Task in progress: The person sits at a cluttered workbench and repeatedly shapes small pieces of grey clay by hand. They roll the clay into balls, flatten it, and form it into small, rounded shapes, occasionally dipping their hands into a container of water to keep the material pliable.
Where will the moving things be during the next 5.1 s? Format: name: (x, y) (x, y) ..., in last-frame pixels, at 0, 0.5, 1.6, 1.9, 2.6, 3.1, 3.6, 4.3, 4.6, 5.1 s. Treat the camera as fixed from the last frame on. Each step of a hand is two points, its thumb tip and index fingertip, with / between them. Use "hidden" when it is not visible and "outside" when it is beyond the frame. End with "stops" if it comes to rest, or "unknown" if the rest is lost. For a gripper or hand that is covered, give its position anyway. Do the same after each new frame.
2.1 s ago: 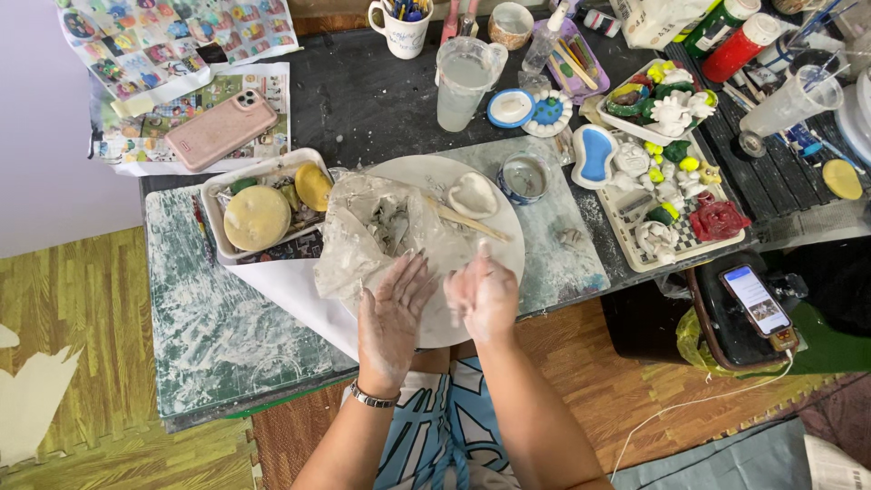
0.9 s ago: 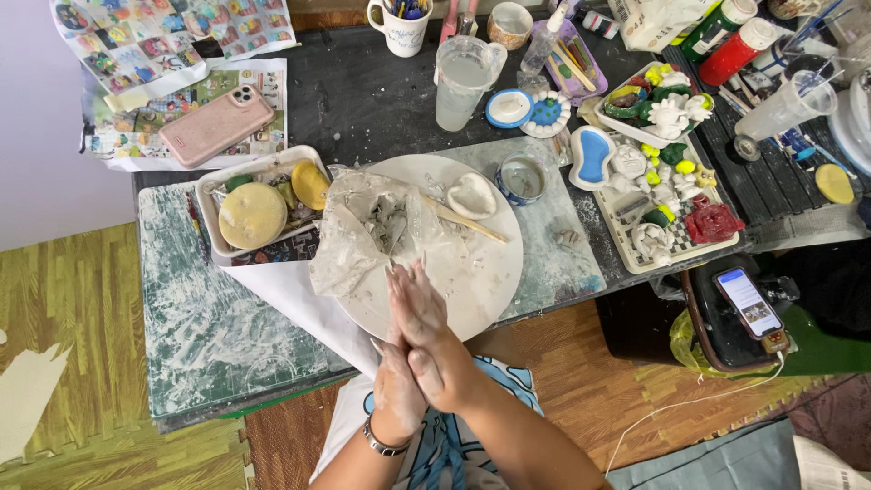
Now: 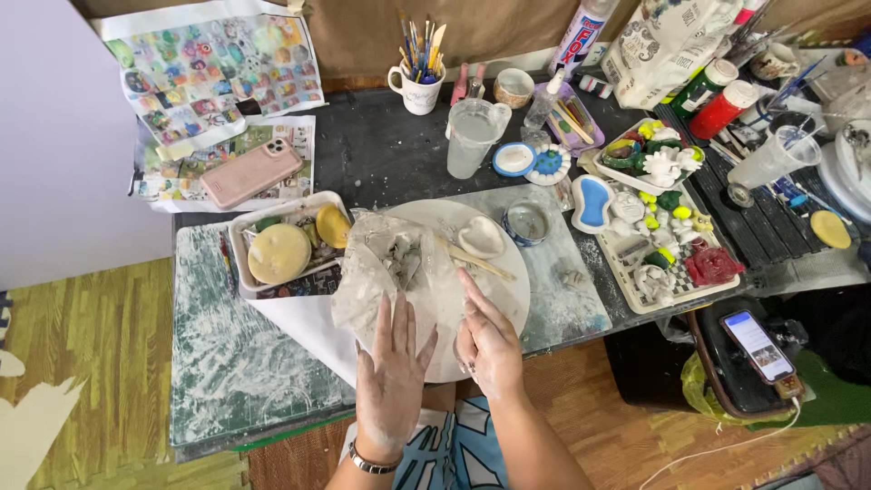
left hand: (360, 347)/(389, 295) (376, 332)/(391, 286) (350, 320)/(431, 296) (396, 318)/(410, 285) (379, 329)/(450, 298) (393, 338)/(433, 295) (376, 349)/(446, 319) (391, 349)/(435, 319) (428, 369)/(424, 294) (446, 355)/(426, 290)
right hand: (473, 310)/(463, 278) (458, 323)/(491, 275) (405, 379)/(433, 351) (412, 382)/(436, 326) (406, 379)/(396, 341) (422, 385)/(410, 336) (418, 402)/(432, 335) (418, 436)/(425, 340) (456, 453)/(445, 337) (480, 383)/(475, 300)

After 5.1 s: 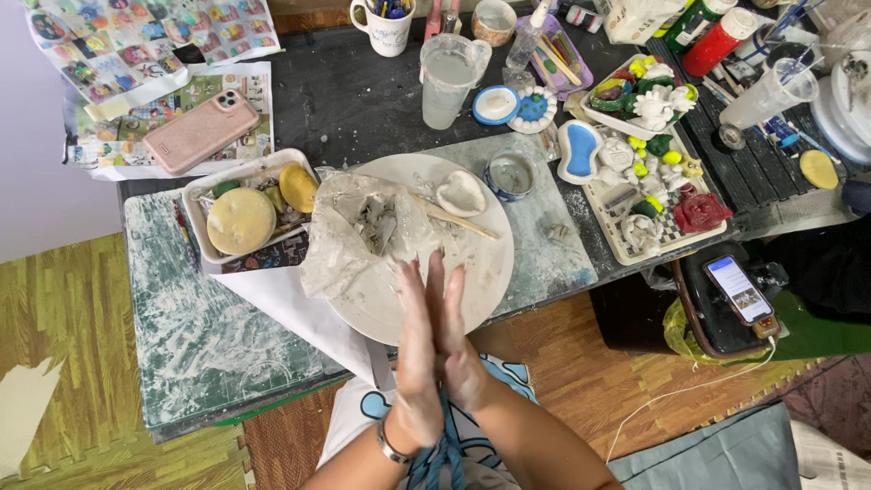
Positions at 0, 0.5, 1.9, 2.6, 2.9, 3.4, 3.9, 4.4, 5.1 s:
left hand: (427, 333)/(407, 260) (384, 316)/(444, 276) (360, 313)/(391, 256) (340, 317)/(394, 267) (356, 330)/(410, 286) (382, 360)/(403, 285) (392, 359)/(410, 280) (392, 339)/(405, 279) (377, 342)/(400, 278)
right hand: (465, 358)/(460, 268) (417, 350)/(430, 289) (400, 349)/(395, 273) (374, 424)/(362, 356) (399, 377)/(387, 311) (396, 411)/(385, 351) (433, 368)/(431, 300) (438, 384)/(453, 309) (428, 350)/(462, 264)

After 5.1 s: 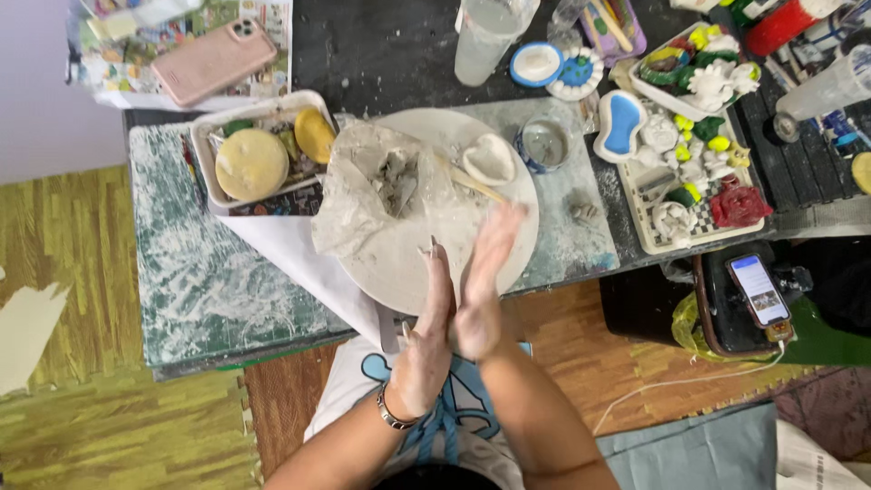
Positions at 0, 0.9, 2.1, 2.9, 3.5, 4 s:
left hand: (390, 312)/(417, 243) (400, 338)/(412, 256) (436, 335)/(423, 276) (417, 379)/(420, 269) (398, 350)/(420, 263) (376, 377)/(416, 277)
right hand: (443, 326)/(488, 236) (446, 370)/(441, 272) (441, 368)/(483, 274) (384, 356)/(412, 245) (467, 393)/(552, 280) (461, 269)/(501, 230)

